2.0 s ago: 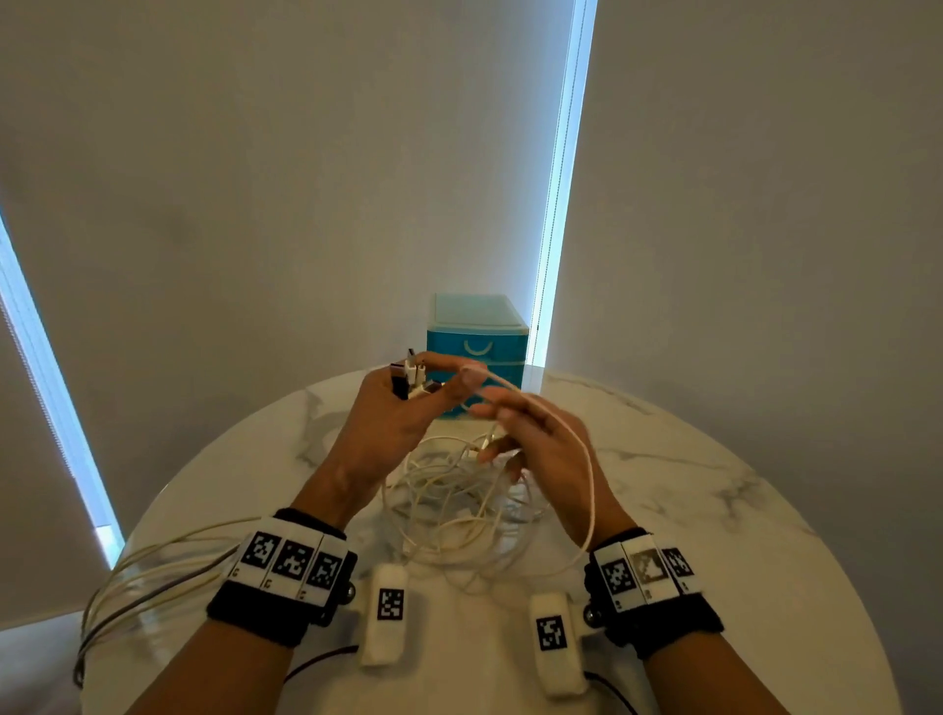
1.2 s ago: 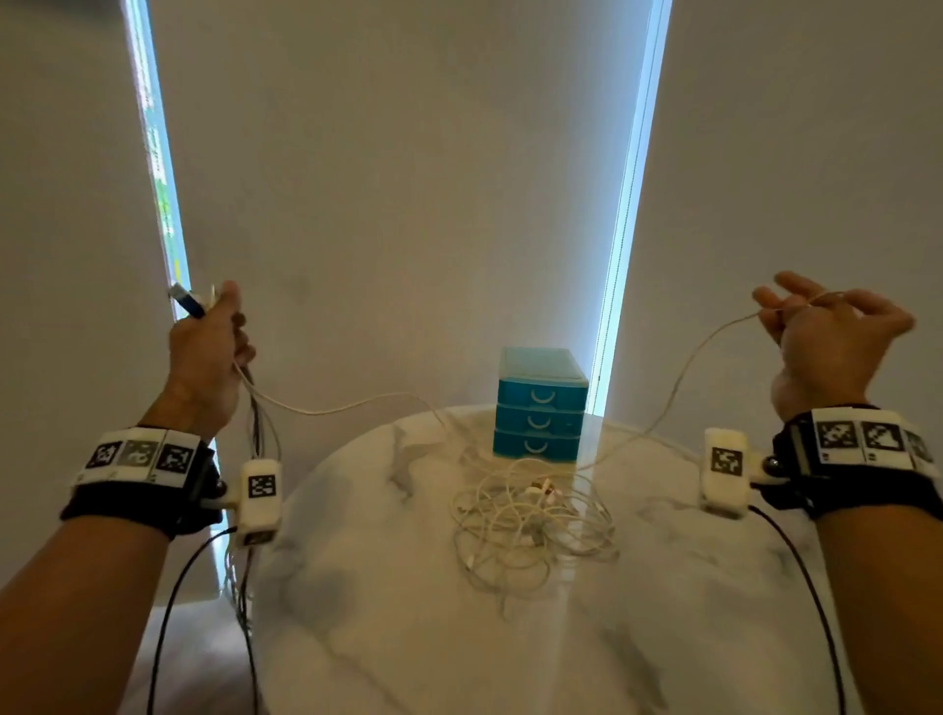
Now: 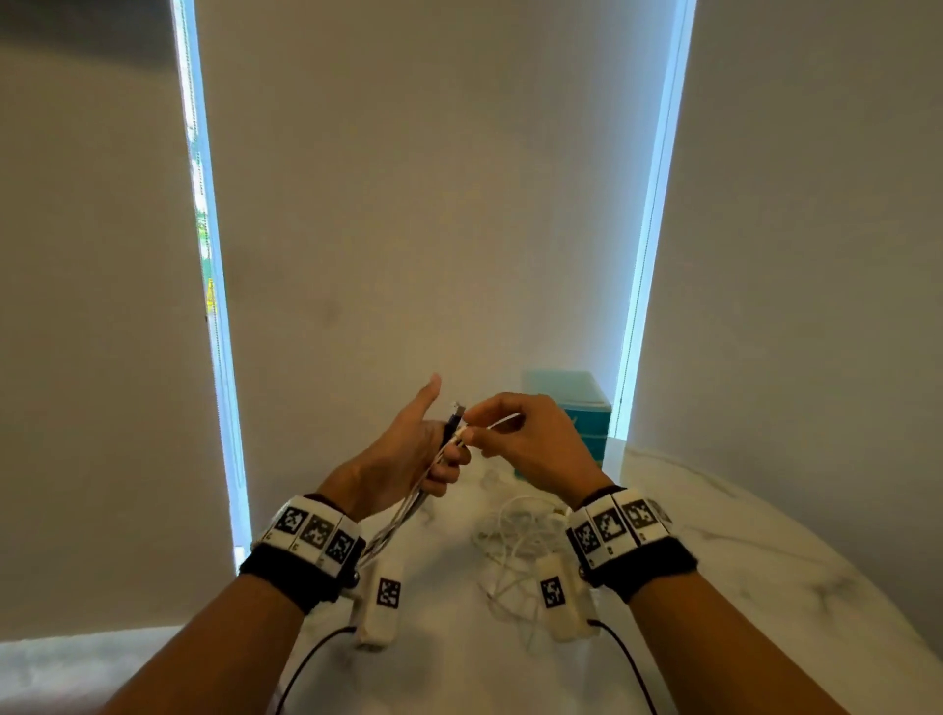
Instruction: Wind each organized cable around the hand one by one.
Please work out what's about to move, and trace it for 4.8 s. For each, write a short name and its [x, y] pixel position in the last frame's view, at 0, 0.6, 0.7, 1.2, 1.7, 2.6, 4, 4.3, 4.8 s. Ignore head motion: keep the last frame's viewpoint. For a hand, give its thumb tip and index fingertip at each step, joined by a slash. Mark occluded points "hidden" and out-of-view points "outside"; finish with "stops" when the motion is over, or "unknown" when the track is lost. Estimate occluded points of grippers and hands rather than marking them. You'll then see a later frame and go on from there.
bundle of white and black USB cables: [445, 439] [478, 447] [472, 444] [464, 432] [462, 437] [464, 418] [494, 469] [515, 488] [513, 527]
tangle of white cables: [519, 548] [519, 548] [519, 548] [519, 548] [519, 548] [519, 548] [569, 521] [590, 519] [588, 529]
left hand: [443, 378]/[461, 443] [486, 388]/[486, 459] [469, 382]/[483, 457] [488, 447]/[480, 449] [466, 410]/[486, 446] [439, 378]/[471, 449] [535, 471]/[507, 486] [552, 479]/[537, 521] [519, 581]/[516, 569]
right hand: [463, 429]/[468, 414] [509, 410]/[506, 405] [526, 394]/[518, 386] [502, 429]/[498, 412] [494, 447]/[493, 429] [465, 430]/[464, 386] [622, 474]/[625, 478] [666, 475]/[666, 480] [679, 497]/[686, 487]

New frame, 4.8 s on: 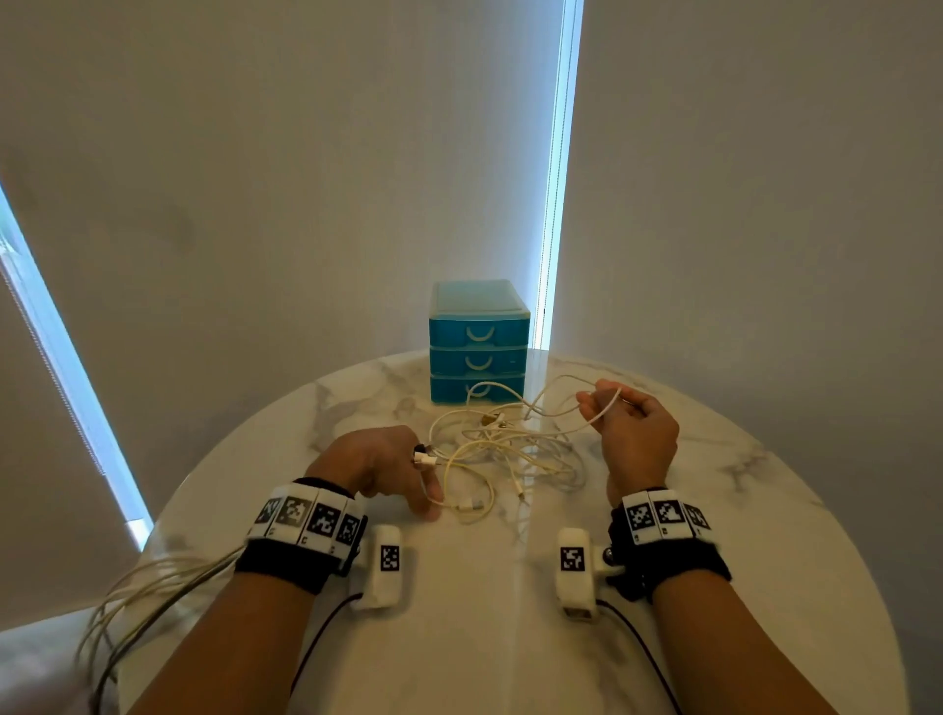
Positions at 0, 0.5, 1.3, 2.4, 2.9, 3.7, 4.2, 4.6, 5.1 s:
bundle of white and black USB cables: [423, 457] [361, 348] [422, 378] [384, 358] [346, 341] [422, 383] [331, 340] [330, 341] [420, 376]
tangle of white cables: [504, 447] [489, 448] [475, 473] [475, 473] [475, 473] [500, 453] stops
cream USB cable: [464, 494] [407, 400] [460, 412] [406, 439] [425, 409] [483, 400] [437, 348] [436, 350] [452, 484]
left hand: [433, 514]/[431, 501] [416, 330]/[415, 330] [395, 321]/[465, 372] [321, 301]/[389, 378] [261, 300]/[367, 354] [475, 389]/[477, 387] [385, 313]/[382, 338] [381, 308]/[378, 339] [479, 376]/[480, 371]
right hand: [600, 399]/[607, 387] [565, 422]/[529, 406] [485, 403]/[477, 397] [411, 467]/[412, 420] [455, 407]/[463, 404] [493, 392]/[510, 377] [515, 435]/[498, 413] [490, 423]/[493, 421] [500, 385]/[502, 378]

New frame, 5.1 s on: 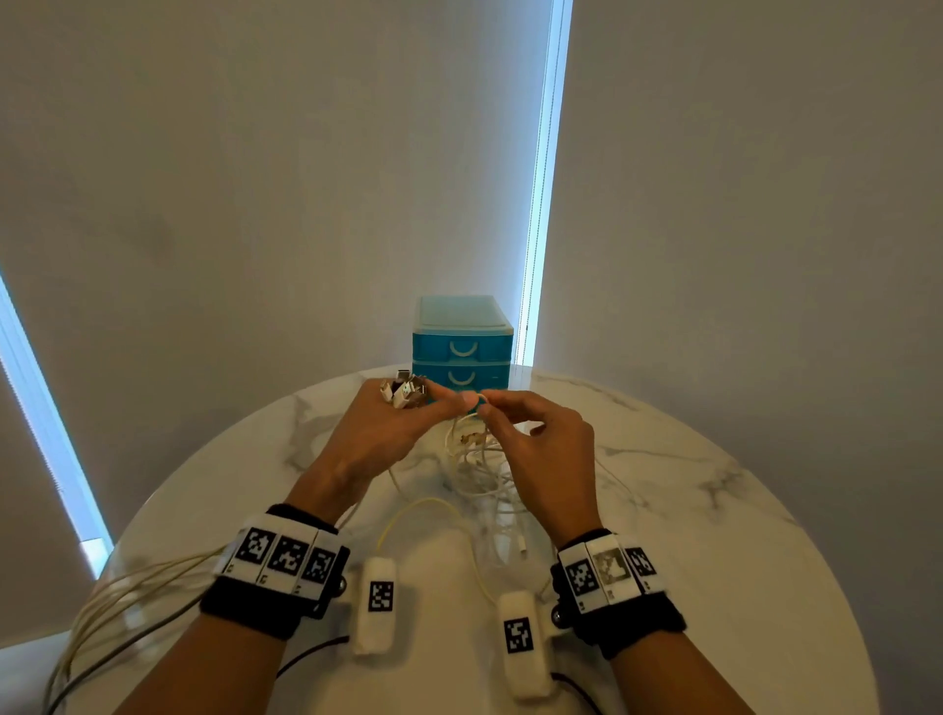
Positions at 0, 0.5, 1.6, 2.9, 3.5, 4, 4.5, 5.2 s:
bundle of white and black USB cables: [404, 391] [313, 348] [264, 355] [339, 363] [364, 370] [121, 264] outside [327, 402]
cream USB cable: [435, 501] [411, 378] [381, 376] [402, 409] [483, 360] [340, 397] outside hidden
left hand: [463, 391]/[465, 387] [366, 319]/[379, 329] [303, 319]/[316, 326] [385, 333]/[389, 333] [421, 349]/[439, 354] [200, 224]/[206, 267] outside [289, 293]/[357, 409]
right hand: [484, 400]/[486, 394] [498, 442]/[485, 432] [465, 463]/[473, 474] [467, 432]/[468, 426] [528, 399]/[523, 404] [663, 373]/[664, 382] [279, 357]/[263, 373] [350, 388]/[358, 364]

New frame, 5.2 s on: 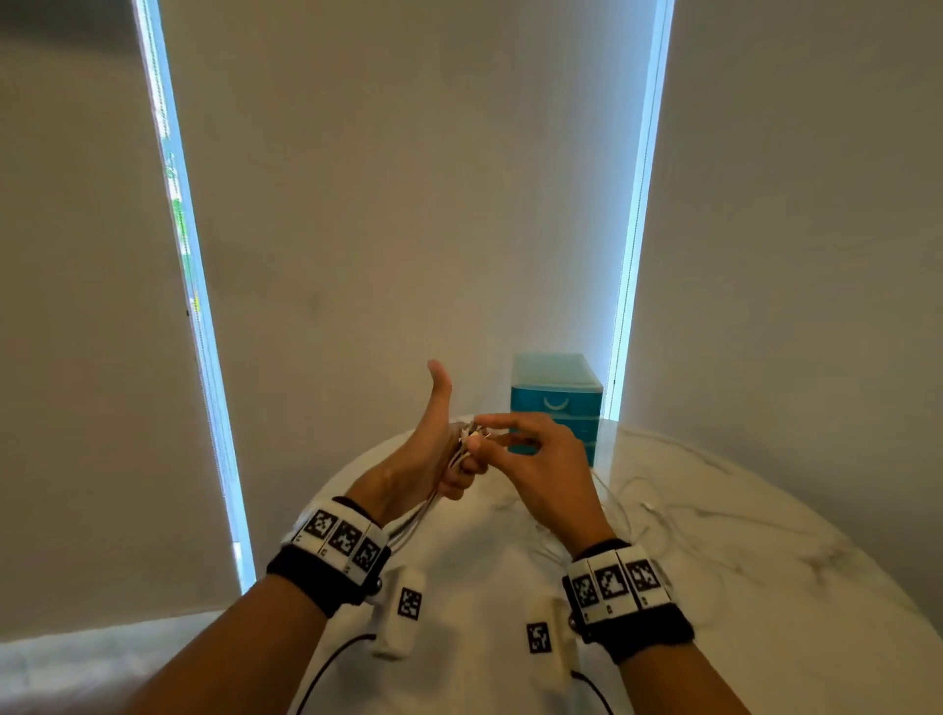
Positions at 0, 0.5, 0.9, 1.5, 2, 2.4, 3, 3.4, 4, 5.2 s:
bundle of white and black USB cables: [460, 447] [492, 454] [506, 457] [513, 470] [491, 448] [477, 432] [439, 412] [427, 410] [501, 437] [514, 456]
tangle of white cables: [619, 513] [619, 513] [619, 513] [574, 531] [556, 542] [556, 542] [574, 521] [580, 512] [584, 510] [579, 532]
white USB cable: hidden hidden hidden hidden [523, 461] [513, 499] [507, 541] [508, 518] [578, 439] [563, 460]
left hand: [438, 364]/[482, 454] [490, 387]/[523, 464] [527, 395]/[514, 449] [551, 478]/[537, 485] [464, 394]/[513, 442] [498, 405]/[507, 435] [451, 379]/[479, 395] [444, 373]/[462, 397] [538, 436]/[540, 445] [558, 444]/[559, 465]
right hand: [476, 437]/[483, 419] [507, 424]/[506, 428] [592, 496]/[584, 483] [600, 535]/[604, 526] [532, 482]/[533, 469] [497, 540]/[513, 510] [556, 515]/[547, 509] [539, 523]/[540, 520] [604, 485]/[609, 458] [582, 463]/[581, 458]

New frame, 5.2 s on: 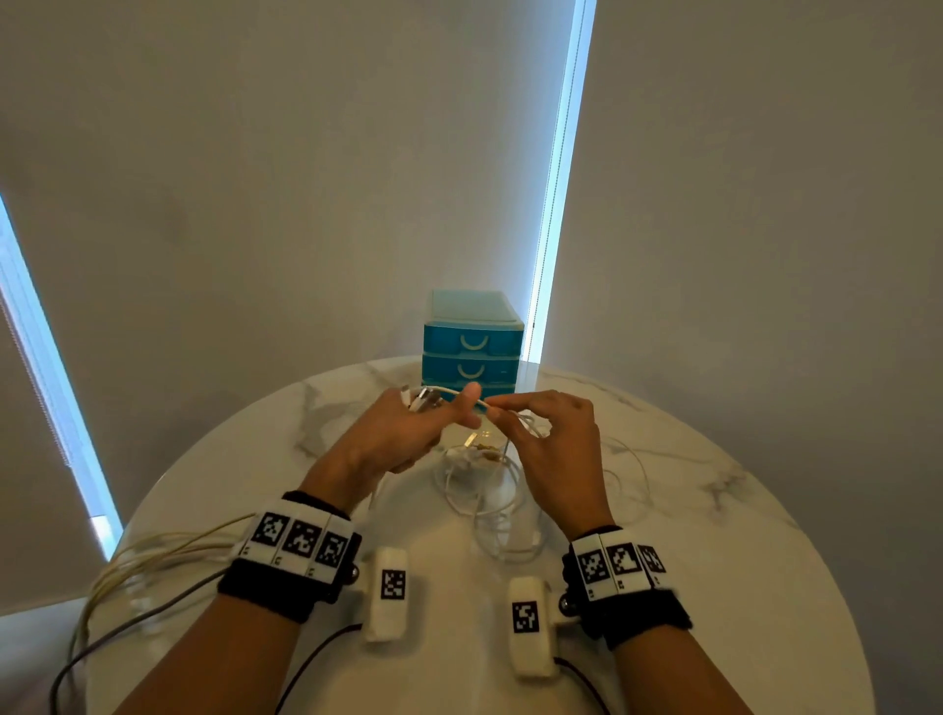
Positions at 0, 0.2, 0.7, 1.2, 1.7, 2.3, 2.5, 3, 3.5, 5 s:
bundle of white and black USB cables: [421, 398] [412, 389] [336, 356] [335, 351] [329, 364] [426, 400] [433, 408] [325, 353] [348, 366] [369, 371]
tangle of white cables: [494, 479] [483, 482] [493, 466] [467, 469] [485, 455] [497, 433] [480, 433] [473, 403] [508, 439] [508, 439]
white USB cable: [477, 401] [471, 407] [474, 358] [468, 362] [480, 304] [494, 376] [477, 372] [417, 359] [434, 369] [482, 432]
left hand: [472, 382]/[473, 407] [466, 379]/[464, 384] [379, 324]/[401, 339] [374, 317]/[400, 331] [369, 330]/[387, 343] [484, 414]/[481, 395] [491, 427]/[487, 418] [381, 340]/[389, 332] [401, 357]/[407, 357] [421, 355]/[427, 372]
right hand: [498, 403]/[497, 398] [489, 412]/[488, 403] [559, 416]/[552, 404] [485, 428]/[483, 424] [530, 409]/[534, 422] [508, 390]/[514, 391] [504, 387]/[499, 385] [578, 410]/[570, 414] [492, 402]/[515, 369] [560, 396]/[552, 386]

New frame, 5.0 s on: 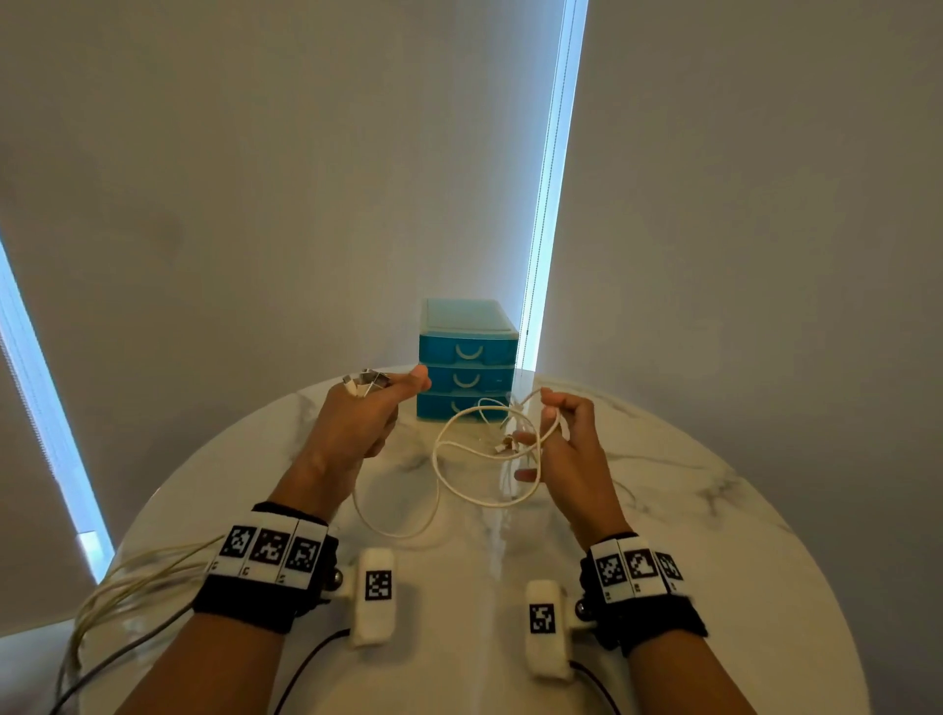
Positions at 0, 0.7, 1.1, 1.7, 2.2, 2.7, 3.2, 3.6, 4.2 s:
bundle of white and black USB cables: [365, 383] [357, 380] [46, 260] outside [150, 257] [347, 361] [443, 417] [420, 416] [391, 402]
tangle of white cables: [516, 450] [516, 450] [516, 450] [516, 450] [516, 450] [516, 450] [530, 447] [498, 462] [476, 437]
white USB cable: [479, 442] [471, 424] [423, 363] [277, 528] hidden hidden hidden hidden hidden
left hand: [417, 366]/[423, 383] [405, 363]/[414, 380] [137, 220]/[152, 238] outside [227, 251]/[222, 255] [397, 371]/[389, 372] [484, 425]/[483, 413] [461, 395]/[469, 413] [434, 393]/[445, 406]
right hand: [555, 406]/[547, 395] [568, 404]/[587, 392] [668, 391]/[684, 388] [534, 319]/[555, 283] [332, 322]/[317, 308] [472, 368]/[469, 371] [517, 497]/[510, 477] [505, 434]/[511, 418] [510, 468]/[505, 455]

